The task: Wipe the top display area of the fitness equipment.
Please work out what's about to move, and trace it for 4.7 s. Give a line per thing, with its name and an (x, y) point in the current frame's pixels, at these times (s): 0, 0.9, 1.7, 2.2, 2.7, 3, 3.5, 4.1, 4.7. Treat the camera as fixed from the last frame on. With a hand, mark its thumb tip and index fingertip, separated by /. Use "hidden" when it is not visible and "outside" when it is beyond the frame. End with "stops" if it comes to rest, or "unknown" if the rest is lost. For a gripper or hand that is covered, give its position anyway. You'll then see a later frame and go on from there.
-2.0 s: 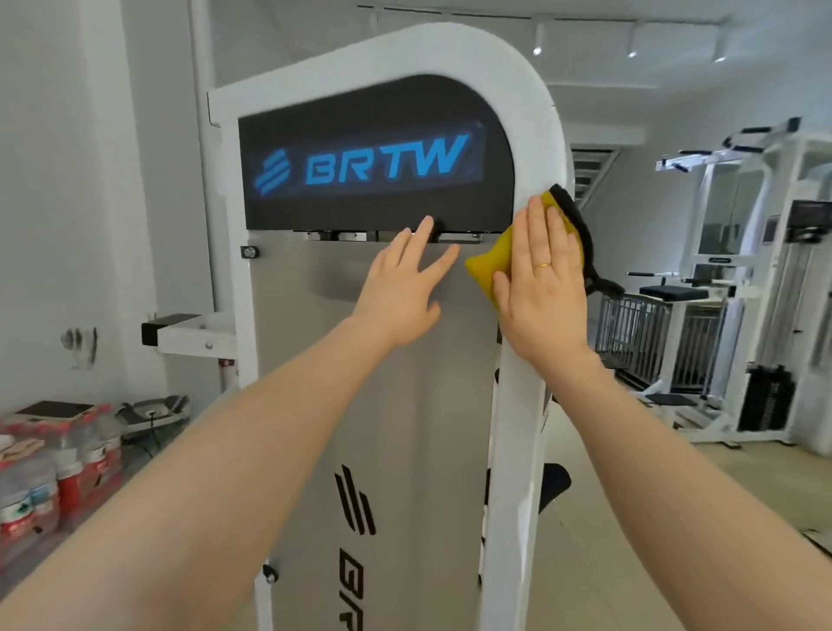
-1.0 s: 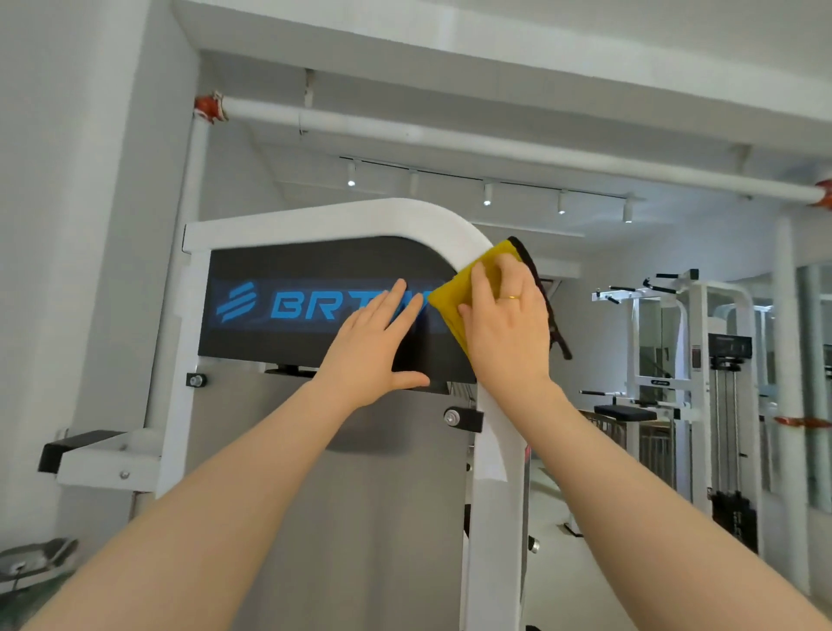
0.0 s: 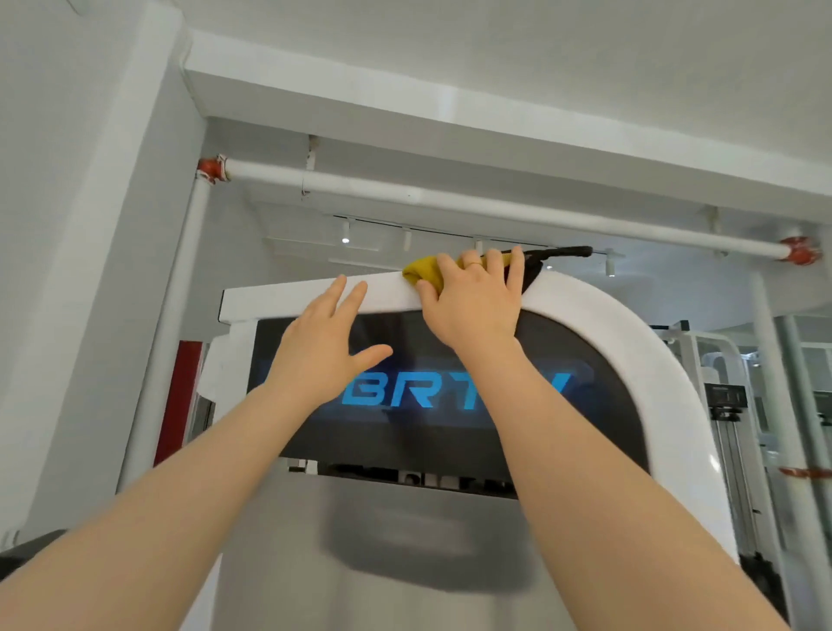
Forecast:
yellow cloth with black trim: (449, 268) (275, 286) (364, 268) (385, 273) (448, 272) (529, 288) (421, 291) (275, 298) (248, 300)
left hand: (390, 341)/(362, 272) (296, 363)/(240, 294) (323, 364)/(286, 290) (379, 357)/(344, 285) (403, 369)/(372, 295) (404, 369)/(373, 295) (376, 365)/(341, 288) (281, 397)/(246, 331) (272, 404)/(245, 332)
right hand: (424, 277)/(443, 258) (287, 281)/(286, 274) (358, 260)/(391, 278) (387, 257)/(406, 261) (456, 261)/(451, 251) (533, 305)/(528, 291) (408, 320)/(422, 295) (258, 321)/(257, 277) (231, 322)/(227, 287)

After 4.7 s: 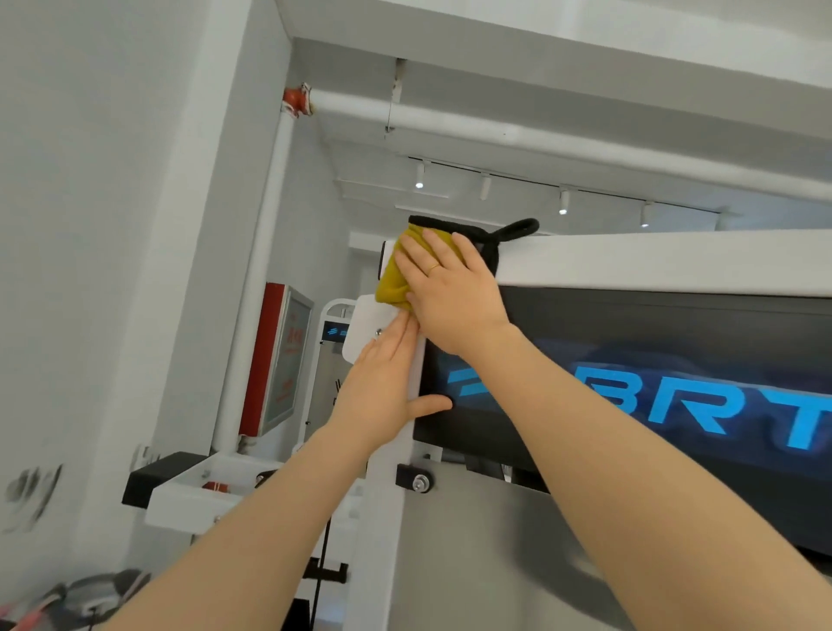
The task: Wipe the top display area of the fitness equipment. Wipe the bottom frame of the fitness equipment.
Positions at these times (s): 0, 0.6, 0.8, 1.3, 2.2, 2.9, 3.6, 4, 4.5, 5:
yellow cloth with black trim: (422, 258) (379, 387) (376, 385) (369, 386) (370, 351) (360, 475) (354, 540) (353, 538) outside outside
left hand: (456, 390)/(420, 298) (399, 512)/(375, 453) (391, 538)/(375, 484) (373, 538)/(374, 478) (326, 491)/(346, 447) outside outside outside outside outside
right hand: (405, 285)/(396, 240) (354, 430)/(353, 407) (358, 421)/(358, 403) (347, 420)/(361, 401) (351, 377)/(382, 369) (329, 537)/(352, 510) (330, 591)/(375, 587) (331, 574)/(369, 569) outside outside

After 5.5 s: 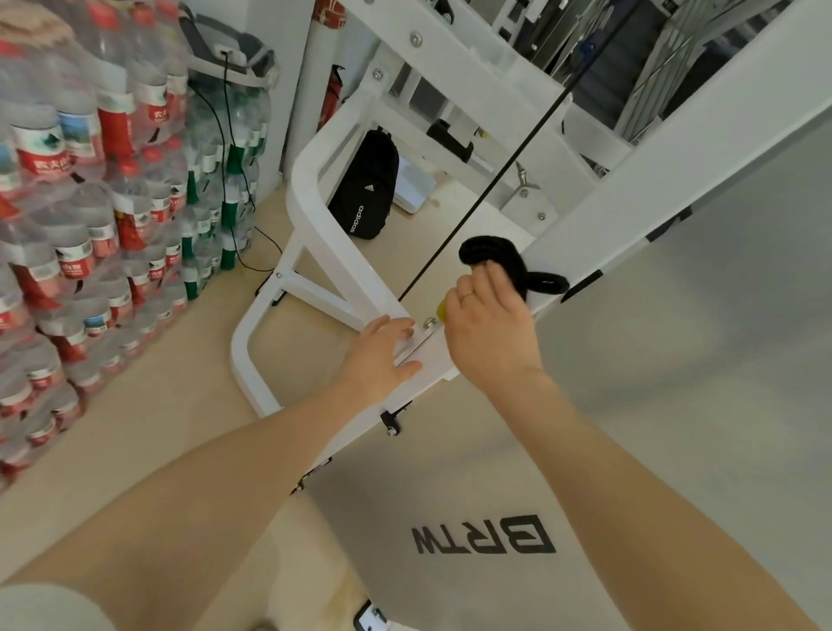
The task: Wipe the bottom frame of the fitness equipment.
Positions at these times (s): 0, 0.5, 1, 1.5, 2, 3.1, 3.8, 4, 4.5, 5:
yellow cloth with black trim: (484, 267) (497, 253) (432, 314) (500, 261) (464, 284) (366, 379) (354, 394) (358, 394) (351, 403) (335, 416)
left hand: (417, 358)/(412, 319) (387, 356)/(406, 321) (337, 368)/(357, 341) (382, 345)/(402, 326) (358, 374)/(391, 337) (307, 405)/(318, 373) (332, 423)/(334, 395) (327, 432)/(330, 409) (334, 442)/(340, 421) (316, 446)/(325, 434)
right hand: (470, 314)/(483, 308) (481, 285)/(494, 299) (441, 356)/(431, 315) (487, 309)/(500, 313) (422, 307)/(449, 306) (349, 409)/(360, 383) (340, 411)/(342, 385) (357, 411)/(363, 393) (339, 430)/(347, 420) (317, 435)/(327, 434)

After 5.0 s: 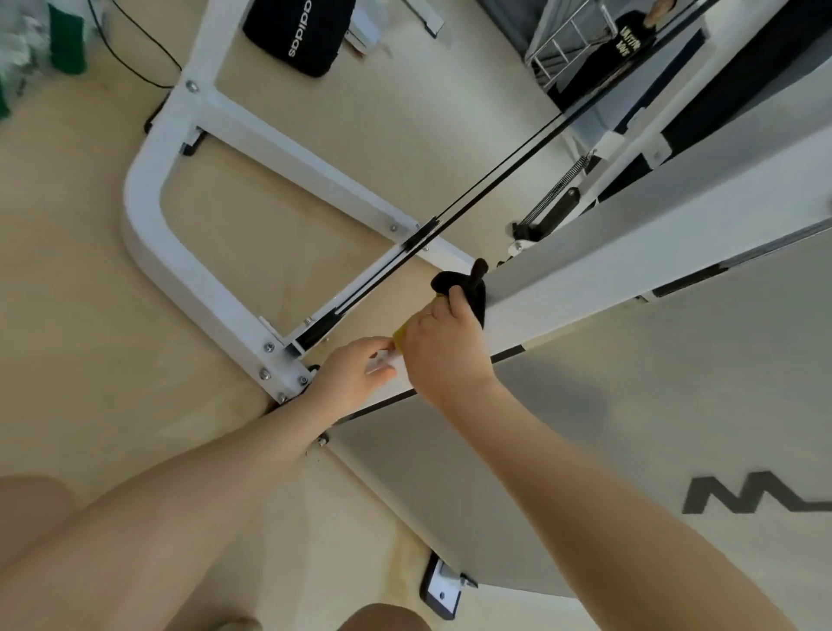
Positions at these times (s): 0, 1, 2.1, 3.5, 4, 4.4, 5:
yellow cloth with black trim: (449, 297) (420, 315) (316, 377) (333, 370) (428, 304) (382, 338) (323, 379)
left hand: (394, 364)/(398, 341) (302, 368)/(323, 348) (247, 393)/(279, 368) (244, 400)/(278, 365) (352, 396)/(355, 369) (315, 394)/(338, 373) (246, 397)/(261, 381)
right hand: (418, 337)/(429, 336) (391, 352)/(402, 349) (302, 405)/(306, 380) (309, 396)/(316, 380) (384, 333)/(411, 318) (360, 377)/(371, 371) (308, 408)/(304, 375)

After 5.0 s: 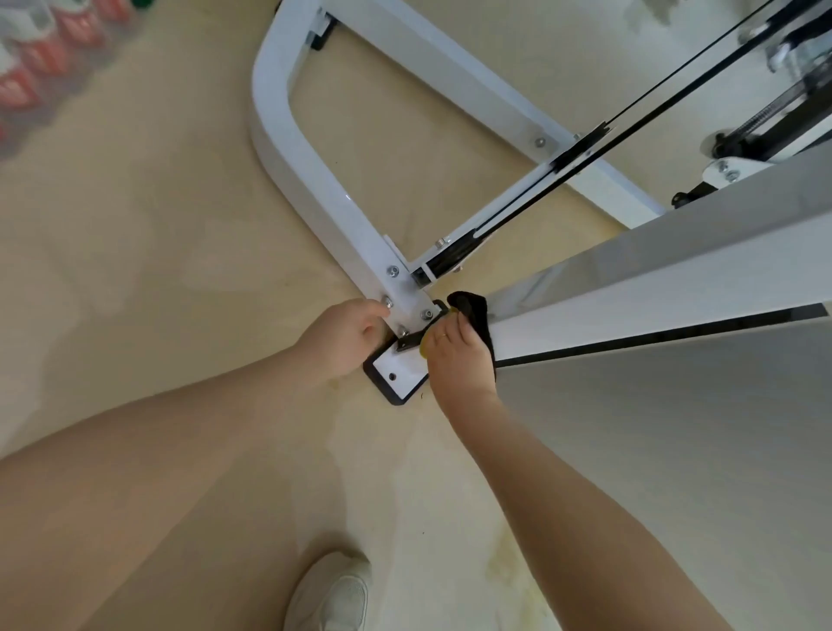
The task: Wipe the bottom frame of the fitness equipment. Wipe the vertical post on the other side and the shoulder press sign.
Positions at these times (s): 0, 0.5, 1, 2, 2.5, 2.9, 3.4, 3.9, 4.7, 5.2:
yellow cloth with black trim: (455, 316) (587, 254) (778, 169) hidden hidden hidden hidden hidden hidden hidden
left hand: (368, 325)/(384, 308) (448, 269)/(474, 257) (589, 293)/(657, 243) unknown
right hand: (435, 348)/(432, 308) (567, 342)/(573, 334) (696, 296)/(716, 310) unknown

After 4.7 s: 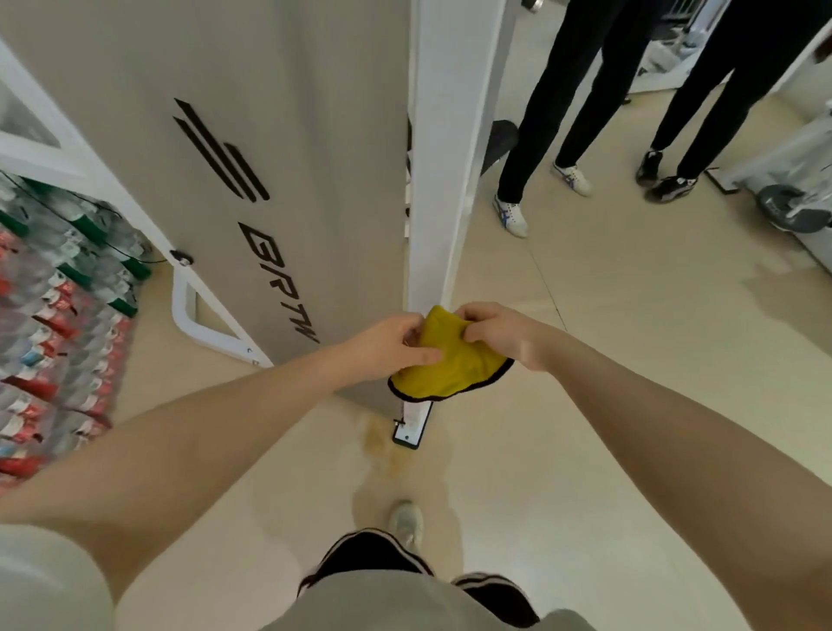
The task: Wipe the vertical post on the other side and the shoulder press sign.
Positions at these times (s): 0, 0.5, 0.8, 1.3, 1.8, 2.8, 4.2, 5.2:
yellow cloth with black trim: (446, 358) (552, 269) (544, 224) (469, 188) (465, 168) (453, 178) (460, 200) outside
left hand: (445, 353)/(434, 340) (533, 264)/(522, 266) (523, 233)/(508, 235) (489, 208)/(476, 210) (510, 184)/(495, 189) (472, 228)/(463, 264) (493, 175)/(503, 128) (535, 65)/outside
right hand: (463, 335)/(445, 331) (541, 244)/(541, 248) (531, 200)/(531, 203) (460, 168)/(441, 176) (458, 147)/(442, 163) (450, 178)/(430, 167) (457, 186)/(429, 206) outside

